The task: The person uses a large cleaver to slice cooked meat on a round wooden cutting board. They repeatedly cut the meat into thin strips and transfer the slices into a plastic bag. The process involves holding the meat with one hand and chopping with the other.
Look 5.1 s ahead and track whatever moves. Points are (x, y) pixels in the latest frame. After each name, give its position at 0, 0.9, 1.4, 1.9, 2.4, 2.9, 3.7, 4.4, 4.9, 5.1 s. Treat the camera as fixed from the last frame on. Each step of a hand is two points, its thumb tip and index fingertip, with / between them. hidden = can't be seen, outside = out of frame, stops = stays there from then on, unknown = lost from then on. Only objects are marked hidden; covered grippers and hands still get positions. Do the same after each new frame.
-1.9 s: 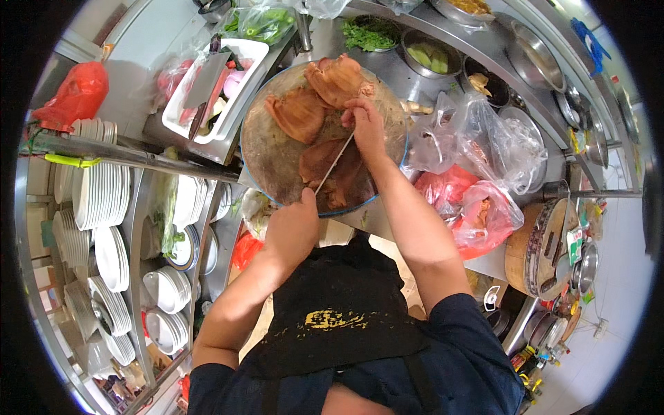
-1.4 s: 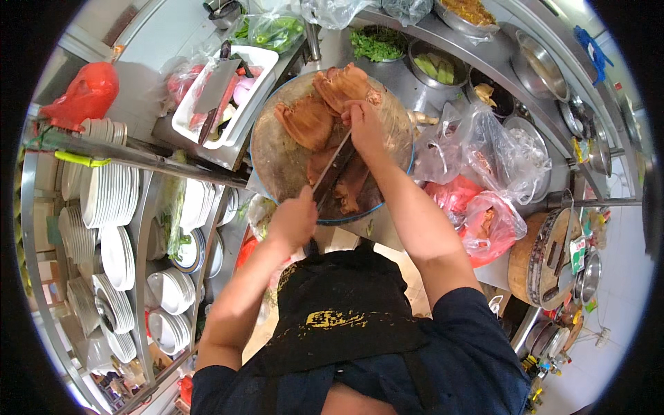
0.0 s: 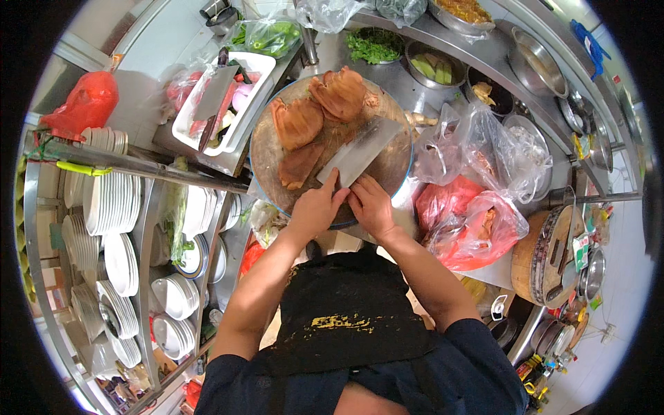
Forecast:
large steel cleaver: (359, 153) (336, 192) (341, 171) (351, 163) (350, 175) (337, 202) (335, 204) (341, 200) (357, 157) (344, 203)
left hand: (346, 192)/(333, 169) (317, 241)/(305, 213) (324, 218)/(312, 192) (334, 206)/(321, 185) (337, 221)/(322, 198) (316, 250)/(301, 228) (317, 259)/(302, 232) (319, 252)/(306, 229) (336, 199)/(326, 182) (320, 257)/(309, 233)

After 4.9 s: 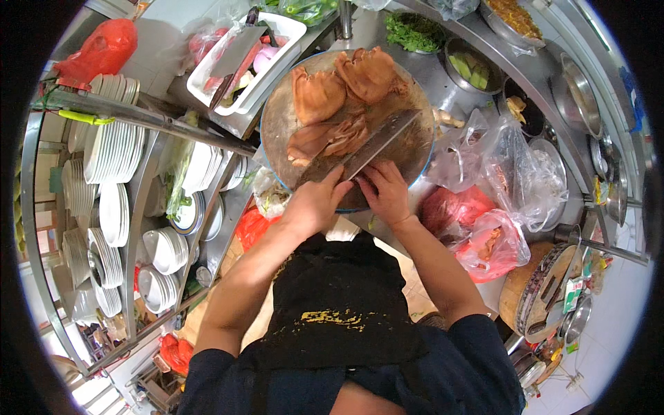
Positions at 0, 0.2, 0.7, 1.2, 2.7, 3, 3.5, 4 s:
large steel cleaver: (376, 146) (352, 192) (376, 148) (370, 172) (375, 161) (352, 189) (366, 133) (348, 190)
left hand: (345, 186)/(338, 165) (316, 242)/(310, 215) (345, 189)/(339, 167) (342, 218)/(333, 197) (341, 200)/(334, 188) (315, 237)/(310, 221) (332, 172)/(327, 175) (309, 240)/(296, 236)
right hand: (361, 183)/(362, 168) (365, 191)/(366, 177) (363, 184)/(365, 168) (364, 189)/(367, 173) (369, 179)/(370, 166) stops

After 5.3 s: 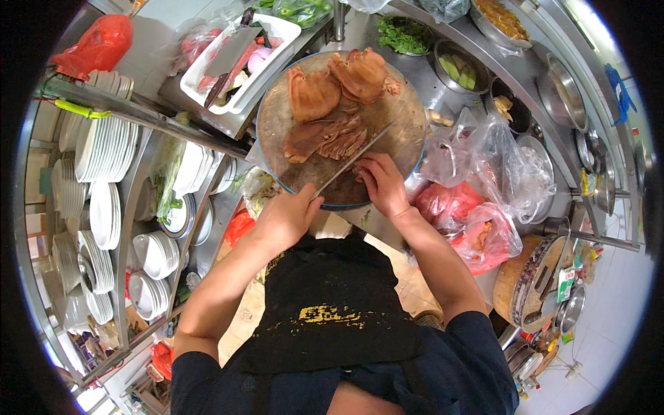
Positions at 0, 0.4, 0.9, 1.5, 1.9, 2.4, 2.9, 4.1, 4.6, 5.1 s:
large steel cleaver: (354, 161) (357, 170) (354, 175) (355, 164) (362, 160) (355, 170) (356, 169) (349, 176) (359, 167) (346, 175)
left hand: (318, 201)/(309, 196) (323, 220)/(312, 215) (319, 226)/(307, 223) (314, 208)/(306, 204) (327, 204)/(317, 202) (314, 217)/(304, 211) (313, 218)/(306, 210) (305, 223)/(299, 213) (322, 211)/(313, 209) (304, 226)/(297, 220)

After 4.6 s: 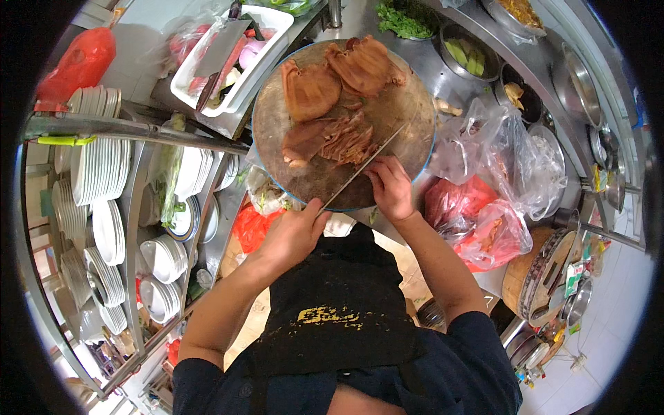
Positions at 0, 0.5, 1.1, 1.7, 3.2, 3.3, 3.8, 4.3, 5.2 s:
large steel cleaver: (364, 166) (350, 177) (355, 153) (246, 144) (348, 173) (355, 164) (342, 183) (371, 155) (355, 161)
left hand: (326, 215)/(317, 212) (308, 234)/(301, 226) (321, 205)/(316, 209) (242, 220)/(249, 231) (319, 227)/(309, 196) (329, 214)/(319, 185) (312, 232)/(308, 201) (346, 201)/(334, 172) (322, 211)/(315, 178)
right hand: (370, 171)/(370, 167) (372, 170)/(371, 167) (371, 166)/(374, 157) (311, 141)/(309, 121) (358, 187)/(362, 172) (357, 186)/(360, 171) (360, 186)/(364, 171) (361, 186)/(362, 173) (361, 179)/(362, 167)

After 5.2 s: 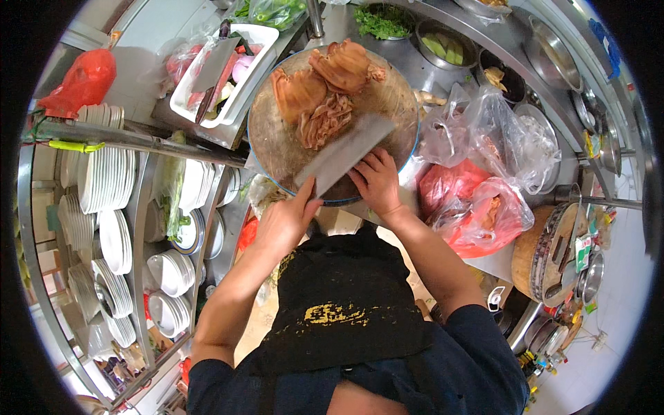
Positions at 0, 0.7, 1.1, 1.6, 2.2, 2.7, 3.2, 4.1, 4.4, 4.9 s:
large steel cleaver: (344, 156) (351, 156) (357, 162) (336, 178) (346, 124) (347, 175) (359, 160) (340, 178) (362, 163) (343, 174)
left hand: (318, 206)/(309, 176) (322, 205)/(311, 177) (334, 211)/(324, 186) (302, 229)/(296, 203) (315, 172)/(312, 154) (316, 226)/(306, 199) (315, 206)/(310, 185) (299, 225)/(296, 205) (327, 205)/(322, 187) (303, 223)/(298, 208)

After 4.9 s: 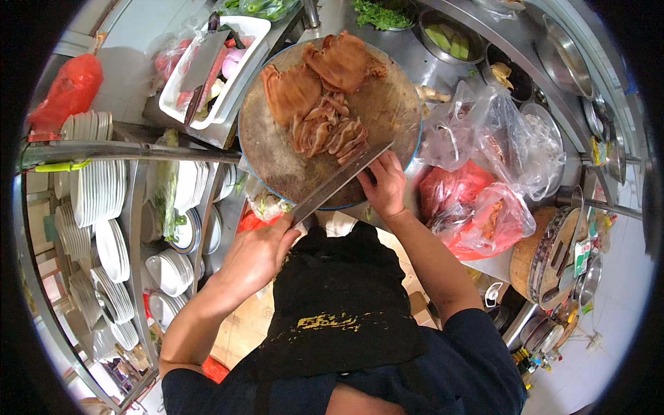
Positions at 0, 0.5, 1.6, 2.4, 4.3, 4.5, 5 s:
large steel cleaver: (340, 183) (363, 147) (341, 174) (345, 167) (358, 148) (332, 159) (346, 164)
piece of braised pig ear: hidden (354, 164) (369, 167) (371, 161) (378, 146) (377, 147) (377, 153)
left hand: (298, 235)/(294, 218) (334, 189)/(328, 179) (293, 224)/(293, 212) (296, 213)/(294, 206) (322, 190)/(318, 190) (301, 201)/(300, 202) (314, 202)/(310, 208)
right hand: (359, 169)/(363, 159) (359, 168)/(361, 158) (364, 165)/(367, 157) (364, 160)/(367, 154) (373, 152)/(373, 146) stops

